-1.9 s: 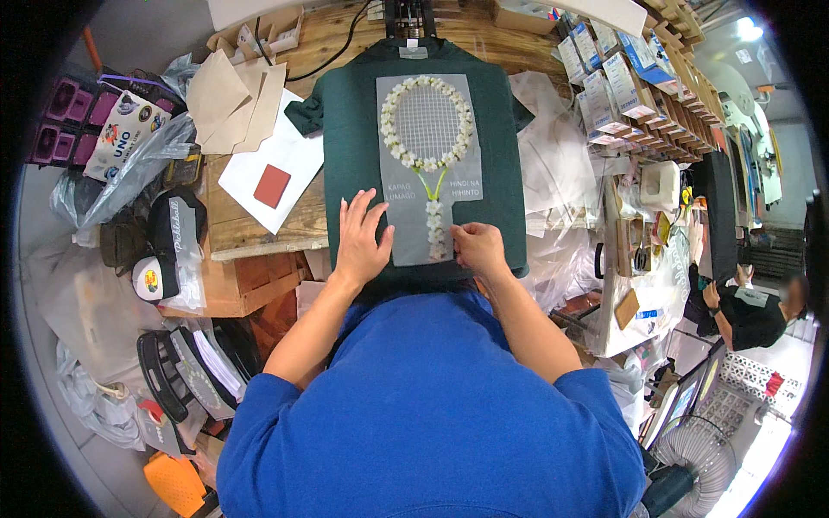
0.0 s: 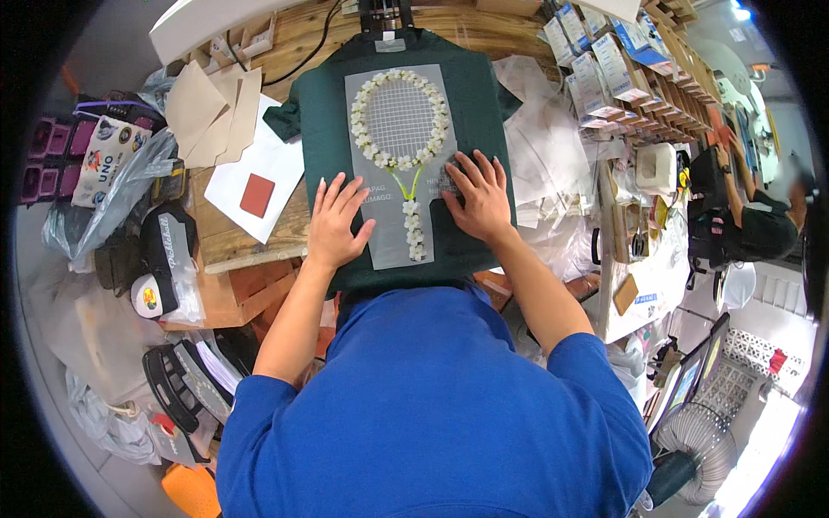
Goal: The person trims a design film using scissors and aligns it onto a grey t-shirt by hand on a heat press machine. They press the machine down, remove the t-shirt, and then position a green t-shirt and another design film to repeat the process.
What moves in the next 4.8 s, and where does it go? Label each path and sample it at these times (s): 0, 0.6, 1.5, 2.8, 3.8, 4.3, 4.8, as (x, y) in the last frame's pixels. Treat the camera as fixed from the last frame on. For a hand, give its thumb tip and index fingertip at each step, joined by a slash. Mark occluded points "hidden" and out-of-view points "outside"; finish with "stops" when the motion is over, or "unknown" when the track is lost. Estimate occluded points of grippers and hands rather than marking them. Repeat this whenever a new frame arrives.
left hand: (370, 222)/(366, 193) (371, 220)/(368, 193) (365, 29)/(356, 20) (273, 132)/(293, 129) (274, 157)/(282, 122) (295, 165)/(292, 145) (375, 229)/(372, 202)
right hand: (449, 193)/(451, 166) (450, 193)/(452, 167) (452, 202)/(453, 174) (532, 111)/(519, 106) (539, 114)/(546, 100) (514, 139)/(518, 124) (458, 229)/(461, 197)

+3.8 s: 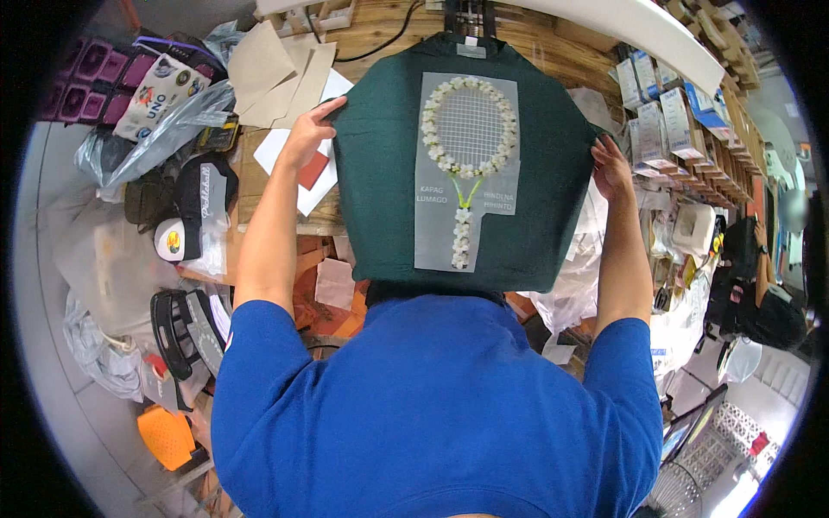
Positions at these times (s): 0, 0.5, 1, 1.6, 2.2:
dark green t-shirt: (464, 166) (461, 168) (462, 173) (465, 127) (465, 108)
floral racket design film: (466, 168) (466, 168) (466, 168) (467, 117) (466, 101)
left hand: (328, 136)/(343, 102) (349, 148)/(350, 128) (417, 227)/(419, 200) (410, 207)/(410, 193) (410, 191)/(410, 172)
right hand: (592, 147)/(601, 134) (565, 166)/(572, 152) (497, 243)/(506, 213) (529, 222)/(540, 200) (525, 215)/(537, 185)

